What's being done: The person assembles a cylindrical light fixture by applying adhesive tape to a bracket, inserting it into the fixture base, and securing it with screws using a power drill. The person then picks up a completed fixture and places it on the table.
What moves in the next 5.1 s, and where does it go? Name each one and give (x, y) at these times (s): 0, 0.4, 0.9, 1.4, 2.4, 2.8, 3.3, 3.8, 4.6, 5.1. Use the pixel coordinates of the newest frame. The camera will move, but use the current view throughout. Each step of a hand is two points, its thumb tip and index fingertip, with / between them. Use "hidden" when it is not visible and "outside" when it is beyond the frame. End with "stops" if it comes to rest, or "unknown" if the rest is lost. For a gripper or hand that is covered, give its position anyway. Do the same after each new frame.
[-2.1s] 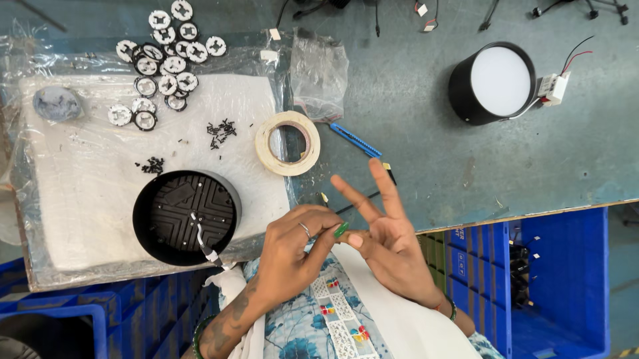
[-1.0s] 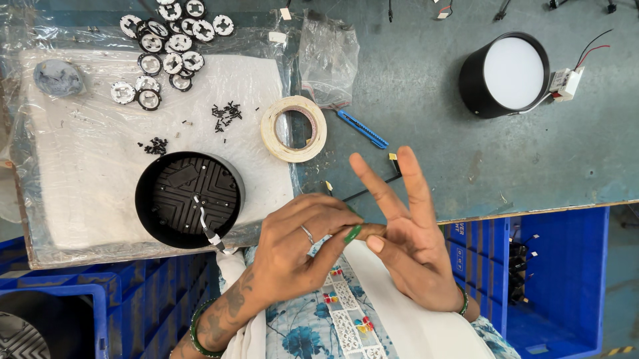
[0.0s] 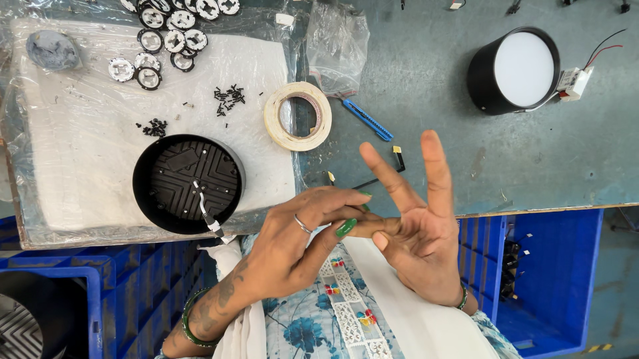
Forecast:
roll of yellowish tape: (298, 117) (298, 117) (298, 117) (298, 115) (318, 183) (324, 169) (327, 177) (334, 191) (338, 176) (326, 167)
strip of yellow tape: hidden hidden hidden hidden hidden hidden hidden hidden (363, 183) (438, 153)
left hand: (343, 227)/(354, 196) (342, 224)/(353, 195) (272, 158)/(274, 144) (318, 153)/(312, 121) (302, 228)/(311, 190) (313, 216)/(319, 190) (308, 227)/(326, 200) (327, 234)/(333, 204) (329, 203)/(329, 192) (320, 196)/(318, 184)
right hand: (378, 233)/(436, 138) (374, 231)/(428, 136) (523, 189)/(522, 175) (463, 175)/(455, 165) (328, 211)/(342, 152) (355, 197)/(361, 156) (367, 191)/(368, 165) (362, 190)/(368, 187) (379, 184)/(375, 172) (455, 152)/(458, 149)

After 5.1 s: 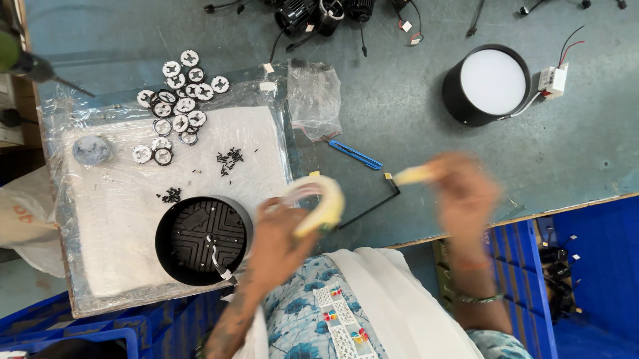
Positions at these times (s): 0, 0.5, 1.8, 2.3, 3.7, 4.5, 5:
roll of yellowish tape: (316, 205) (285, 172) stops
black U-shaped metal bracket: (368, 210) (368, 210) (326, 223) (322, 222) (322, 223) (329, 228) (338, 228)
strip of yellow tape: (414, 176) (453, 173) (359, 223) (334, 223) (329, 214) (338, 216) (342, 218)
left hand: (315, 233)/(313, 221) (315, 196)/(306, 172) (325, 231)/(324, 234) (319, 235)/(328, 233) (327, 228)/(326, 223) (338, 229)/(331, 233) (343, 231)/(337, 231)
right hand: (430, 172)/(430, 169) (451, 176)/(453, 167) (365, 209)/(359, 211) (350, 210)/(346, 211) (344, 206)/(343, 202) (350, 215)/(353, 192) (358, 226)/(354, 218)

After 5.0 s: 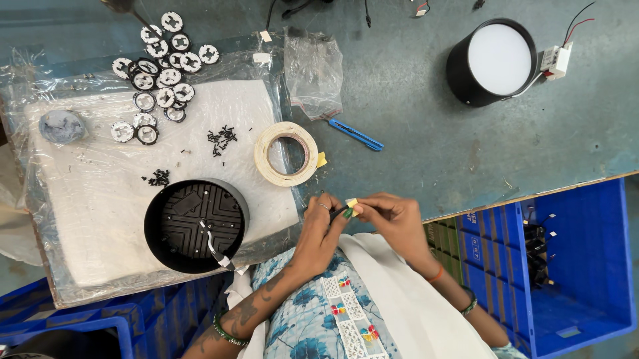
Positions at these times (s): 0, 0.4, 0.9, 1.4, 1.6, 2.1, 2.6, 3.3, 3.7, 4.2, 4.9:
roll of yellowish tape: (286, 155) (286, 155) (286, 155) (281, 159) (283, 168) (307, 182) (315, 191) (294, 183) (276, 164) stops
black U-shaped metal bracket: (338, 211) (346, 212) (366, 203) (372, 160) (371, 162) (380, 161) (380, 161) (380, 161) (380, 161) (383, 161) (350, 192)
strip of yellow tape: (352, 203) (360, 208) (414, 197) (415, 148) (415, 148) (415, 148) (415, 148) (415, 148) (415, 148) (423, 134) (362, 171)
strip of yellow tape: hidden hidden hidden hidden hidden hidden (349, 190) (405, 170) (486, 149) (425, 184) (381, 194)
left hand: (345, 215)/(339, 215) (347, 215)/(342, 214) (321, 195)/(318, 170) (301, 183)/(289, 167) (302, 193)/(286, 178) (326, 220)/(314, 198) (325, 225)/(317, 202) (315, 217)/(315, 203) (307, 186)/(296, 158) (351, 188)/(351, 174) (360, 209)/(361, 209)
right hand: (360, 209)/(356, 201) (357, 216)/(352, 216) (405, 178)/(399, 185) (428, 141)/(431, 143) (406, 152)/(406, 148) (341, 194)/(339, 166) (356, 190)/(357, 185) (427, 159)/(423, 153) (494, 146)/(507, 142) (429, 179)/(436, 172) (383, 188)/(386, 184)

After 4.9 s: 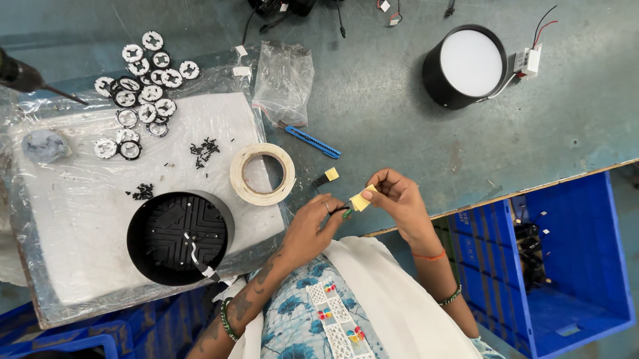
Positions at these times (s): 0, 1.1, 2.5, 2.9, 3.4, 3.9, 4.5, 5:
black U-shaped metal bracket: (327, 196) (326, 195) (330, 193) (330, 196) (252, 260) (111, 299) (121, 269) (123, 272)
black round fixture housing with white wire: (181, 239) (181, 239) (181, 239) (181, 239) (181, 239) (180, 239) (193, 227) (210, 206)
strip of yellow tape: (332, 175) (329, 174) (334, 177) (327, 189) (178, 295) hidden hidden hidden
strip of yellow tape: (363, 197) (358, 194) (362, 203) (367, 199) (292, 201) hidden hidden hidden
left hand: (342, 214)/(344, 213) (344, 206)/(341, 209) (351, 212)/(347, 213) (354, 209)/(353, 207) (273, 255)/(271, 246) (157, 254)/(148, 259) (170, 242)/(155, 235) (179, 233)/(162, 225)
right hand: (364, 192)/(368, 188) (360, 190)/(363, 185) (367, 209)/(361, 203) (369, 201)/(362, 214) (324, 187)/(308, 195) (213, 237)/(167, 256) (220, 243)/(188, 241) (220, 208)/(221, 203)

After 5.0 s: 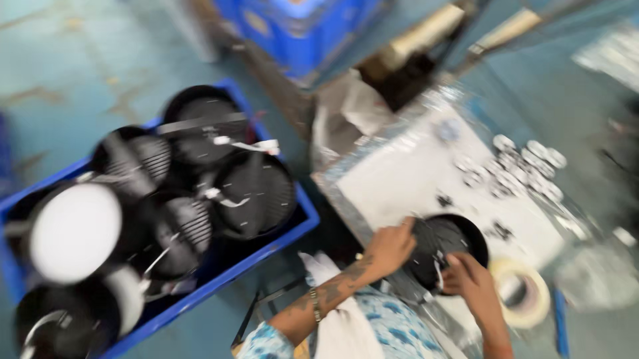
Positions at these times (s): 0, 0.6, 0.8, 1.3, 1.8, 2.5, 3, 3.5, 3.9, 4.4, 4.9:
black U-shaped metal bracket: (398, 227) (396, 232) (397, 232) (397, 234) (396, 232) (406, 228) (397, 227) (395, 239) (403, 233) (411, 235) (401, 234)
black round fixture housing with white wire: (446, 251) (435, 255) (436, 257) (437, 261) (436, 259) (441, 257) (441, 262) (438, 267) (435, 269) (436, 276) (429, 276)
left hand: (414, 236)/(410, 219) (395, 240)/(398, 227) (396, 240)/(400, 224) (396, 243)/(403, 225) (398, 240)/(400, 223) (406, 233)/(406, 222) (403, 229)/(397, 227) (410, 258)/(401, 243) (417, 249)/(415, 229) (417, 249)/(417, 237) (411, 238)/(397, 235)
right hand: (449, 261)/(444, 255) (430, 275)/(432, 256) (415, 273)/(433, 250) (410, 284)/(426, 244) (421, 276)/(431, 246) (418, 278)/(426, 266) (419, 263)/(440, 271) (412, 279)/(428, 284) (402, 311)/(443, 247) (399, 304)/(442, 258) (442, 277)/(463, 262)

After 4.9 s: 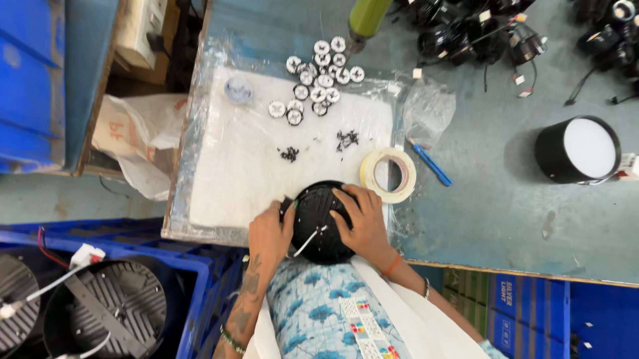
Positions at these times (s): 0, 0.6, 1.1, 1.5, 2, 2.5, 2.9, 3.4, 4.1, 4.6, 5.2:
black U-shaped metal bracket: (285, 207) (285, 195) (288, 194) (290, 195) (296, 252) (291, 220) (280, 192) (260, 212) (265, 194) (271, 202) (297, 191)
black round fixture housing with white wire: (326, 222) (332, 191) (333, 194) (334, 195) (330, 195) (331, 194) (329, 194) (331, 199) (336, 209) (339, 206) (340, 200)
left hand: (293, 204)/(283, 210) (295, 194)/(287, 197) (296, 196)/(290, 196) (297, 195)/(290, 193) (312, 260)/(300, 242) (303, 222)/(298, 223) (292, 190)/(281, 189) (298, 191)/(285, 195) (306, 186)/(298, 186) (304, 194)/(298, 193) (286, 171)/(293, 164)
right hand: (334, 214)/(336, 191) (331, 215)/(326, 211) (320, 215)/(326, 207) (328, 228)/(308, 194) (338, 193)/(331, 179) (335, 216)/(326, 186) (338, 233)/(307, 186) (332, 237)/(305, 193) (324, 234)/(321, 226) (323, 228)/(319, 221) (358, 209)/(350, 204)

